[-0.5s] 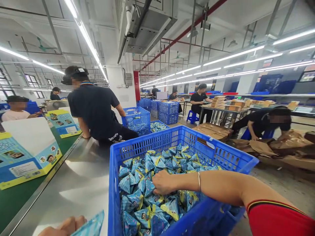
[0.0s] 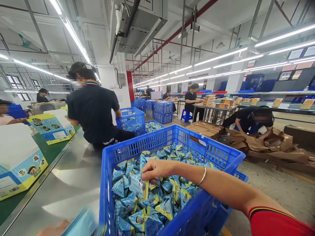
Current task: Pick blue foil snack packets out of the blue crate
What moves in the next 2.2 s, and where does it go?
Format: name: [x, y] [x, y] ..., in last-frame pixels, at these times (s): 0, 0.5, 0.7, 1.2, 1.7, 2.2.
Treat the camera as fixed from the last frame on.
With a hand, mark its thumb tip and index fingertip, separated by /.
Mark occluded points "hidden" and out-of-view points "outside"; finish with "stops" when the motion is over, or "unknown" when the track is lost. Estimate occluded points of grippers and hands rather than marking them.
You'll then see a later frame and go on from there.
blue striped foil snack packet: hidden hidden outside [148, 223] [108, 217] [98, 222]
blue and yellow foil snack packet: [139, 186] [140, 192] [140, 189] [133, 196] [99, 195] [88, 198]
right hand: [137, 181]/[149, 182] [139, 186]/[154, 183] [139, 182]/[154, 181] [139, 195]/[152, 197] [147, 219]/[141, 214] [138, 191]/[152, 185]

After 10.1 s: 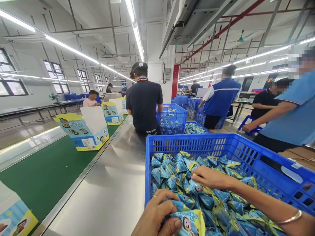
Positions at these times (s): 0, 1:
blue and yellow foil snack packet: [190, 224] [190, 230]
right hand: [187, 176]/[200, 180] [190, 212]/[196, 209]

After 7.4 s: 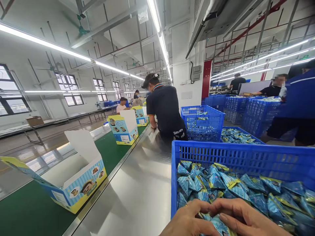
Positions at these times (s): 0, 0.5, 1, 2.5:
blue dotted foil snack packet: [219, 227] outside outside [202, 220]
blue and yellow foil snack packet: [207, 217] [217, 228] [217, 228] [201, 197]
left hand: outside outside outside [190, 200]/[195, 219]
right hand: [216, 211]/[209, 216] [232, 200]/[236, 199] outside outside/[236, 233]

